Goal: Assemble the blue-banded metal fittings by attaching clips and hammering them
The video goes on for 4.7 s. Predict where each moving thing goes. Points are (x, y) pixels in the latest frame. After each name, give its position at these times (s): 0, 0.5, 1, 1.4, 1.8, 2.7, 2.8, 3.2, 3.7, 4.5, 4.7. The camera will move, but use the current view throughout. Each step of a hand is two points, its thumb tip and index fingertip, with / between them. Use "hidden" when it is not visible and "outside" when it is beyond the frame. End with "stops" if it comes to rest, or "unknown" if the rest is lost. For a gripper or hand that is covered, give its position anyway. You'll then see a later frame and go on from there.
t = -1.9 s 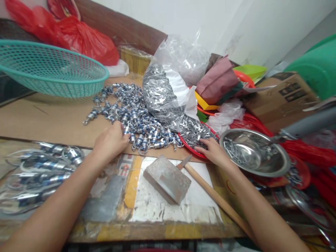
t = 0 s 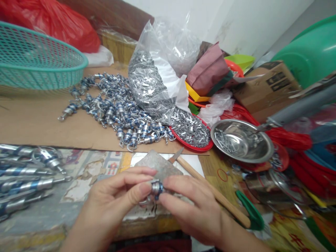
wooden-handled hammer: (202, 181) (202, 181) (202, 181) (202, 181) (202, 181) (202, 181) (202, 181) (192, 171) (187, 184) (199, 183) (199, 183)
blue-banded metal fitting: (156, 188) (158, 190) (157, 195) (156, 195) (157, 193) (157, 195) (157, 195) (156, 193) (157, 192) (164, 199) (159, 198)
left hand: (150, 181)/(154, 184) (152, 182)/(156, 189) (158, 193)/(137, 160) (160, 193)/(138, 158) (160, 193)/(139, 157) (162, 195)/(141, 157) (161, 195)/(140, 157) (163, 195)/(142, 157) (163, 196)/(142, 156) (161, 197)/(161, 197) (158, 197)/(156, 191)
right hand: (164, 206)/(157, 201) (170, 201)/(157, 196) (190, 137)/(184, 135) (192, 135)/(188, 132) (170, 177)/(160, 176) (146, 188)/(139, 186) (147, 186)/(140, 185) (191, 175)/(190, 165) (206, 203)/(188, 182) (192, 141)/(188, 139) (187, 132)/(188, 130)

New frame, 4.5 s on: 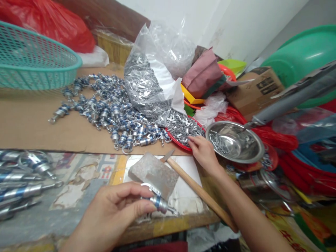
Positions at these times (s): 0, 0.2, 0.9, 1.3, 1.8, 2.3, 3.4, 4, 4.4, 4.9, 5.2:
wooden-handled hammer: (193, 185) (193, 185) (193, 185) (193, 185) (193, 185) (193, 185) (193, 185) (193, 185) (181, 172) (194, 177) (188, 188)
blue-banded metal fitting: (159, 203) (155, 202) (149, 190) (152, 194) (152, 196) (151, 193) (154, 198) stops
left hand: (156, 201)/(156, 201) (153, 201)/(151, 195) (151, 189)/(155, 184) (149, 196)/(148, 195) (146, 193)/(146, 204) (154, 200)/(144, 174) (151, 190)/(134, 164) stops
right hand: (188, 143)/(184, 141) (183, 135)/(184, 132) (158, 188)/(151, 188) (162, 211)/(152, 209) (166, 214)/(154, 213) (159, 204)/(154, 201) (188, 139)/(186, 139) (149, 190)/(143, 190) (181, 172)/(180, 162) (209, 208)/(200, 183) (208, 219)/(196, 196)

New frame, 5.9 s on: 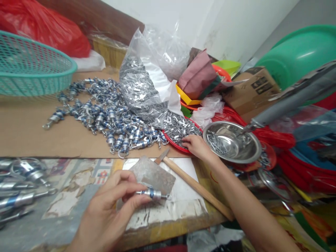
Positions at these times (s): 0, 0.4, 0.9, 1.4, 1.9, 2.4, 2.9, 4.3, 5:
blue-banded metal fitting: (153, 194) (150, 191) (147, 191) (147, 191) (142, 194) (149, 203) (150, 201) (143, 198) (149, 201)
left hand: (144, 194)/(148, 193) (146, 192)/(149, 180) (144, 191)/(151, 191) (140, 197)/(143, 195) (149, 199)/(137, 169) (153, 197)/(135, 167) (152, 198)/(135, 169) (149, 203)/(135, 170) (151, 200)/(134, 171)
right hand: (181, 141)/(181, 140) (172, 158)/(167, 157) (154, 198)/(149, 187) (160, 210)/(147, 202) (152, 209)/(146, 201) (182, 139)/(182, 136) (180, 139)/(181, 136) (153, 221)/(148, 217) (205, 207)/(193, 184)

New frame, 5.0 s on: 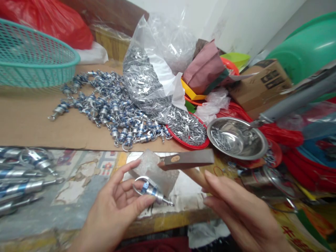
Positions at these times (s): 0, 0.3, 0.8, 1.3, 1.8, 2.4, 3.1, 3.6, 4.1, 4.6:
wooden-handled hammer: (197, 174) (179, 188) (188, 162) (178, 167) (196, 183) stops
blue-banded metal fitting: (154, 193) (154, 191) (93, 175) (14, 156) stops
blue-banded metal fitting: hidden hidden hidden hidden (98, 134) (150, 179) (155, 190) (155, 195) (153, 200) (157, 202)
right hand: (209, 200)/(199, 177) (206, 206)/(188, 188) (192, 177)/(188, 163) (180, 159)/(175, 153) (183, 156)/(178, 155) (163, 180)/(158, 182) (159, 208)/(159, 194) (166, 208)/(154, 198) (173, 210)/(155, 200) (194, 137)/(190, 135)

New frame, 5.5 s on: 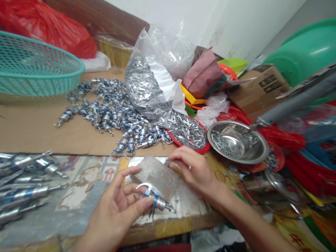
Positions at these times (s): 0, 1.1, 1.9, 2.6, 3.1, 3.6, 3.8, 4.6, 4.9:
wooden-handled hammer: (176, 168) (176, 168) (176, 168) (183, 174) (188, 187) (182, 191) (192, 171) (202, 191) (202, 191)
blue-banded metal fitting: (157, 201) (159, 201) (156, 199) (159, 201) (157, 201) (158, 201) (159, 198) (161, 193) (158, 192)
left hand: (155, 193)/(139, 170) (156, 196)/(159, 192) (153, 196)/(150, 186) (153, 195)/(143, 178) (153, 193)/(141, 172) (155, 192)/(141, 171) (155, 195)/(152, 191) (157, 192)/(159, 182) (157, 194)/(157, 175)
right hand: (178, 157)/(172, 159) (174, 197)/(163, 193) (154, 188)/(158, 190) (184, 174)/(184, 171) (204, 204)/(196, 179) (201, 207)/(187, 185) (193, 179)/(188, 166) (182, 155)/(176, 147) (167, 195)/(147, 187)

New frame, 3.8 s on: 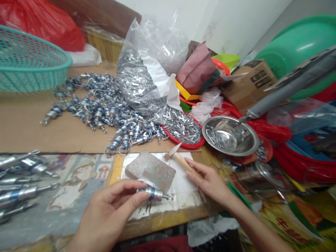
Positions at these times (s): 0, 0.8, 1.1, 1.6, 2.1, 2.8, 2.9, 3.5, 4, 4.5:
wooden-handled hammer: (186, 165) (195, 183) stops
blue-banded metal fitting: (154, 193) (156, 188) (152, 186) (151, 189) (152, 190) (153, 194) (151, 194) (151, 194) (145, 191) (152, 193)
left hand: (150, 190)/(147, 187) (152, 187)/(153, 177) (151, 188)/(151, 170) (147, 191)/(148, 193) (149, 198)/(148, 188) (153, 189)/(139, 165) (151, 189)/(137, 165) stops
right hand: (188, 173)/(183, 161) (177, 150)/(171, 142) (162, 189)/(141, 182) (160, 202)/(155, 194) (164, 197)/(151, 196) (182, 136)/(183, 131) (183, 137)/(184, 132) (169, 154)/(166, 156) (155, 193)/(146, 188) (177, 181)/(167, 167)

